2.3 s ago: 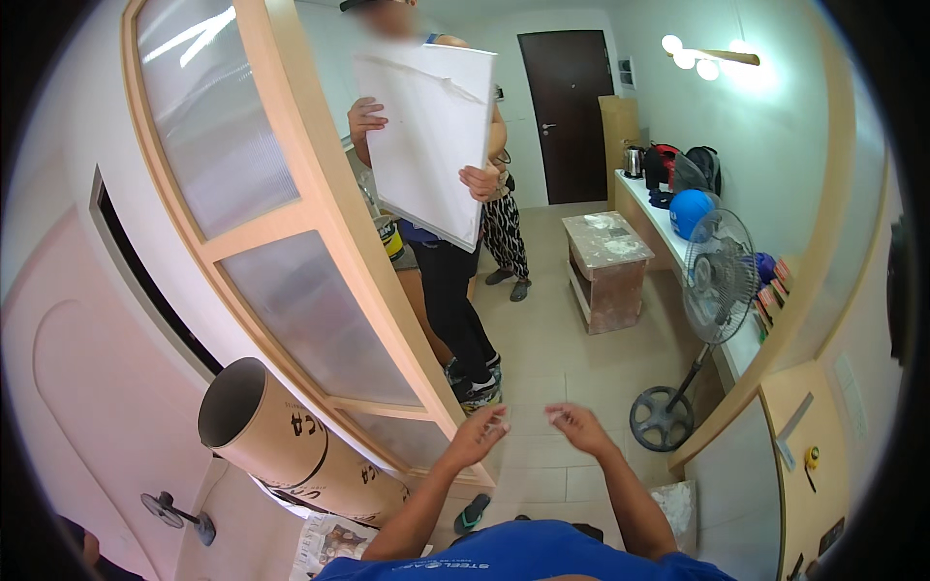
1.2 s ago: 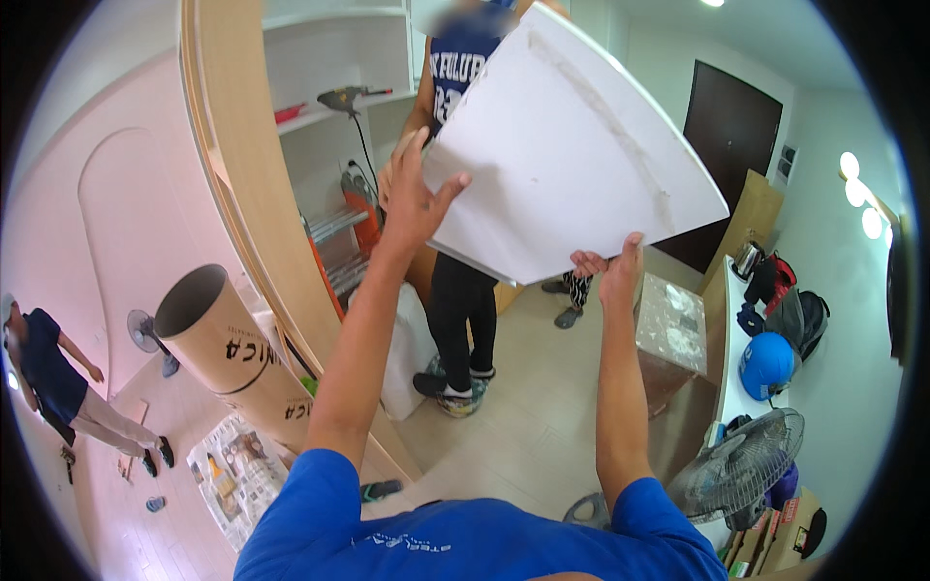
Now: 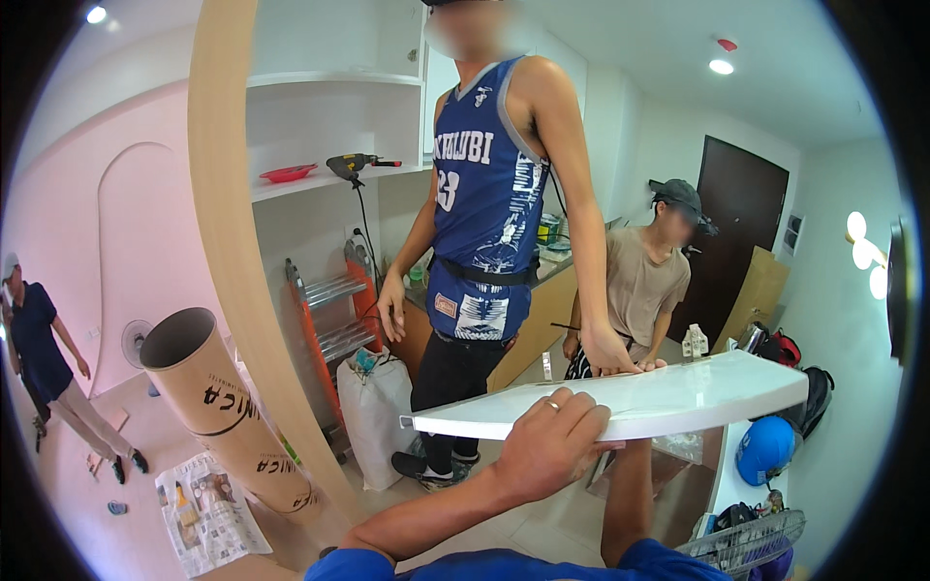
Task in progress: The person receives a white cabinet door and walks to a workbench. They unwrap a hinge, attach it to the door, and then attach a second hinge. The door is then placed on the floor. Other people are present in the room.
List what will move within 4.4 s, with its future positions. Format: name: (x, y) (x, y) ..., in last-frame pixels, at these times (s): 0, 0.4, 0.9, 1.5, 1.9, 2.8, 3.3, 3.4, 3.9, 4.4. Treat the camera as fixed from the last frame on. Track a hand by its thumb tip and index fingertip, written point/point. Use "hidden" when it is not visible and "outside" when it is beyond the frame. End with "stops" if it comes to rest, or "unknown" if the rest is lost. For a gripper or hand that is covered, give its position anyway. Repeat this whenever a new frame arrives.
white cabinet door: (625, 402) (671, 405) (559, 476) (558, 473) (556, 466) (544, 466) (532, 465) (538, 457) (546, 478) (547, 488)
left hand: (612, 447)/(602, 414) (608, 426)/(581, 400) (574, 489)/(571, 434) (602, 397)/(592, 360) (599, 400)/(588, 362) (579, 406)/(576, 368) (566, 373)/(572, 344) (568, 375)/(569, 353) (584, 392)/(567, 378) (587, 401)/(571, 388)
right hand: (666, 381)/(658, 361) (627, 396)/(612, 382) (537, 441)/(516, 435) (534, 449)/(513, 444) (538, 450)/(513, 445) stops

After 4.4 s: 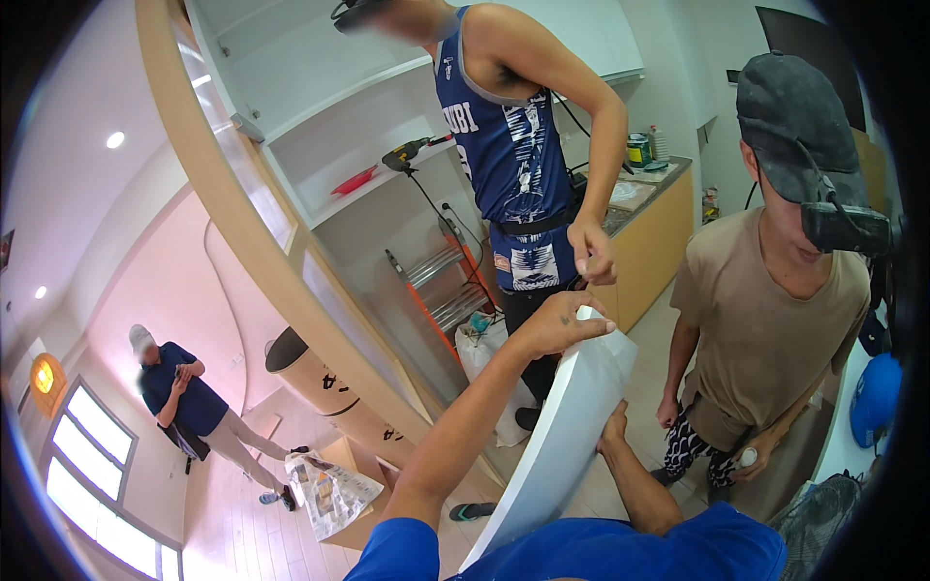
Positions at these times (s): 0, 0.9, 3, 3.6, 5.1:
white cabinet door: (567, 428) (523, 409) (513, 431) (521, 439) (491, 444)
left hand: (611, 330)/(603, 316) (523, 294)/(514, 282) (490, 303)/(478, 302) (533, 352)/(518, 320) (427, 496)/(431, 494)
right hand: (624, 396)/(599, 395) (596, 374)/(571, 387) (607, 363)/(590, 371) (582, 386)/(562, 390) (580, 383)/(562, 386)

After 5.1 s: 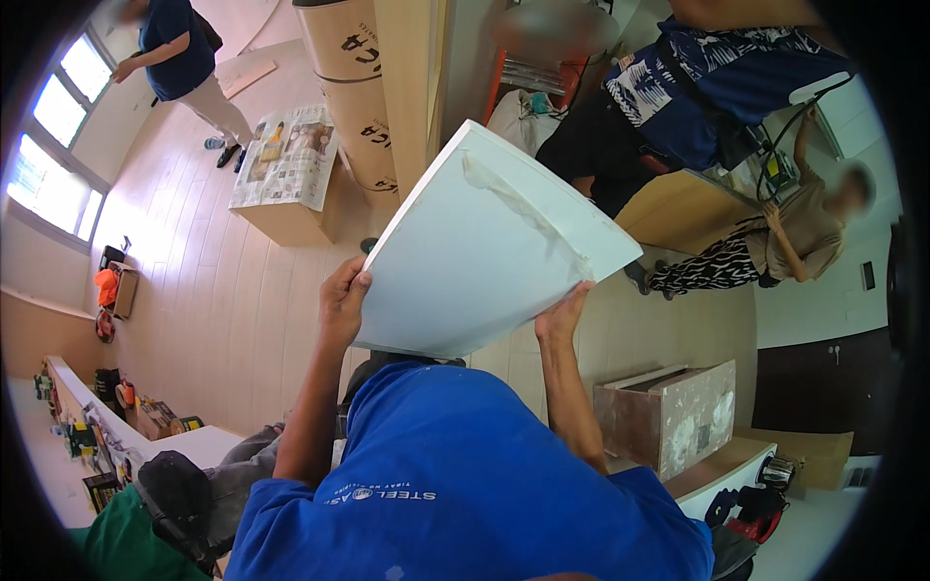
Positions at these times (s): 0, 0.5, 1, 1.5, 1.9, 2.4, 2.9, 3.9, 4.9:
white cabinet door: (472, 254) (378, 241) (280, 251) (234, 221) (260, 158) (260, 154) (255, 161) (243, 169) (237, 176)
left hand: (370, 268)/(374, 262) (278, 246)/(278, 235) (204, 240)/(201, 234) (165, 235)/(165, 225) (183, 157)/(186, 150) (201, 128)/(203, 127) (200, 134)/(205, 135) (199, 155)/(205, 155) (193, 171)/(201, 171)
right hand: (594, 280)/(572, 253) (493, 266)/(469, 244) (364, 254)/(354, 263) (301, 240)/(295, 248) (335, 190)/(321, 196) (325, 179)/(317, 196) (315, 198)/(308, 211) (300, 181)/(308, 197) (300, 181)/(316, 190)

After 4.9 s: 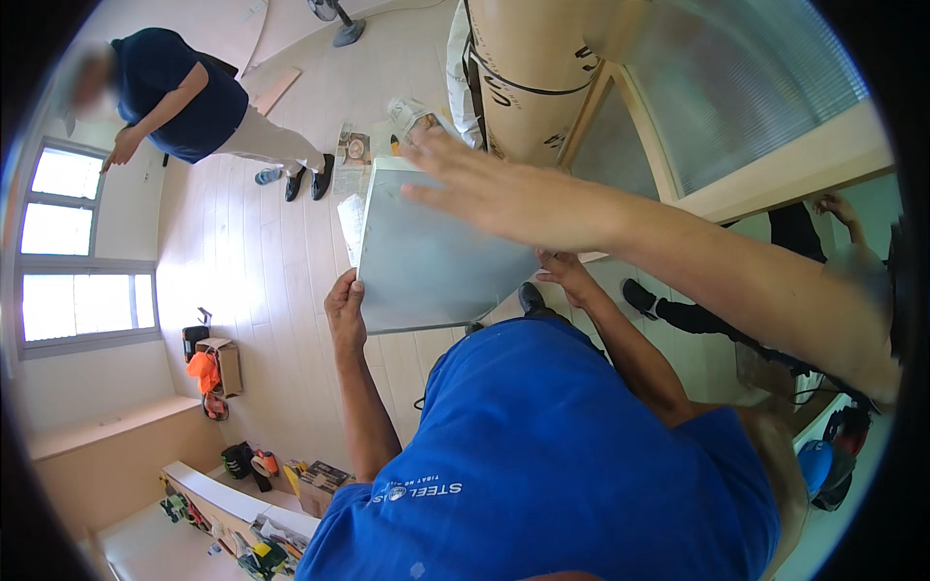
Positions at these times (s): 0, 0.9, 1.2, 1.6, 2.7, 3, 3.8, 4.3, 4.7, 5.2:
white cabinet door: (433, 261) (441, 242) (439, 231) (450, 216) (454, 233) (474, 229) (437, 273) (440, 329) (420, 355) (356, 400)
left hand: (359, 279)/(364, 269) (349, 294)/(351, 278) (351, 289)/(354, 270) (377, 279)/(378, 260) (387, 279)/(395, 266) (397, 260)/(407, 248) (389, 309)/(391, 292) (314, 351)/(321, 322) (313, 406)/(311, 385) (291, 474)/(289, 449)
right hand: (539, 250)/(536, 244) (527, 234)/(523, 217) (532, 210)/(519, 198) (523, 179)/(509, 167) (490, 157)/(493, 152) (522, 159)/(528, 171) (486, 246)/(498, 241) (502, 277)/(506, 263) (467, 315)/(466, 291) (410, 364)/(408, 346)

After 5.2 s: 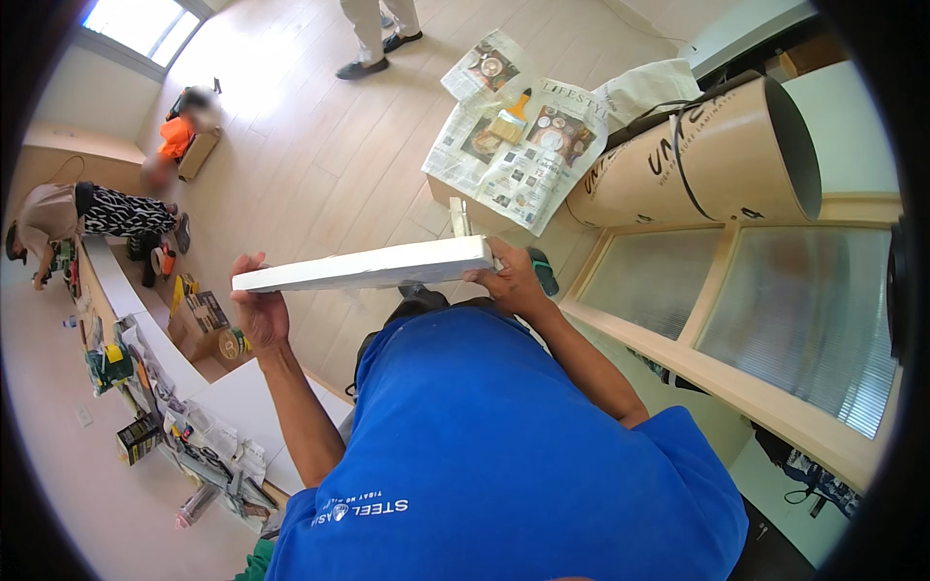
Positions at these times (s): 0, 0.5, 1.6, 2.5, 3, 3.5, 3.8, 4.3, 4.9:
white cabinet door: (375, 267) (331, 274) (294, 138) (288, 91) (270, 24) outside outside (291, 7) (251, 7)
left hand: (226, 297)/(243, 266) (222, 295)/(229, 273) (227, 118)/(219, 122) (216, 60)/(218, 64) (247, 20)/(248, 17) outside outside (265, 17)/(284, 25) (238, 12)/(251, 18)
right hand: (462, 274)/(468, 256) (428, 271)/(422, 258) (391, 132)/(389, 126) (342, 128)/(352, 119) (384, 78)/(407, 71) (299, 7)/outside outside outside outside

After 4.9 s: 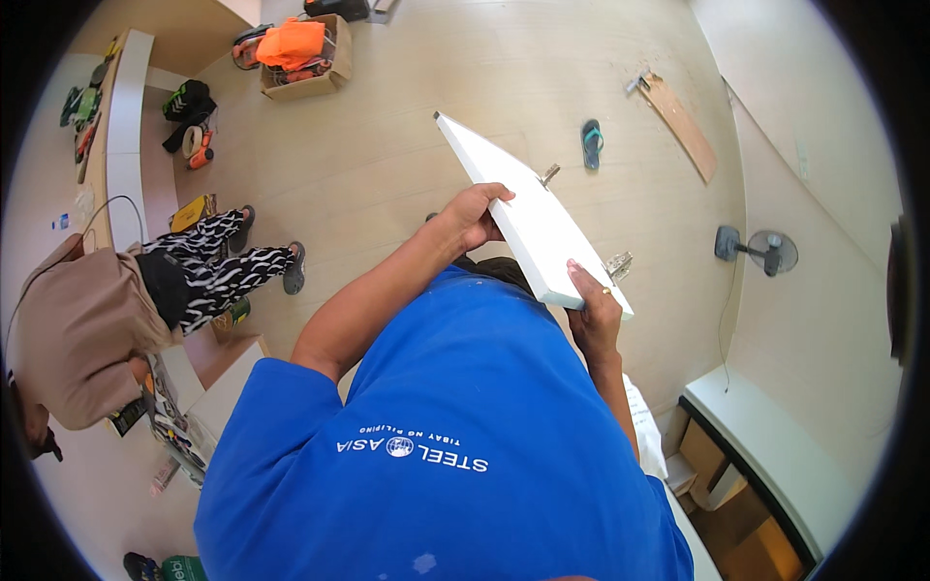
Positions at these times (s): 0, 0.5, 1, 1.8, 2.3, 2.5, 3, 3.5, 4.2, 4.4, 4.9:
white cabinet door: (535, 229) (487, 76) outside (402, 12) (424, 14) (425, 14) (436, 15) (444, 19) (393, 24) (365, 29) (328, 41)
left hand: (514, 195)/(516, 193) (481, 71)/(475, 72) (479, 1)/outside (380, 3)/(380, 15) (365, 33)/(380, 35) (332, 41)/(371, 35) (329, 63)/(381, 44) (355, 51)/(387, 46) (353, 23)/(351, 22) (331, 29)/(329, 21) (287, 62)/(281, 55)
right hand: (566, 293)/(570, 269) (556, 147)/(551, 120) (540, 64)/(526, 32) (477, 23)/outside (463, 27)/(417, 14) (458, 20)/(414, 11) (445, 22)/(403, 21) (444, 28)/(417, 27) (416, 24)/(391, 19) (390, 29)/(366, 26) (334, 51)/(313, 51)

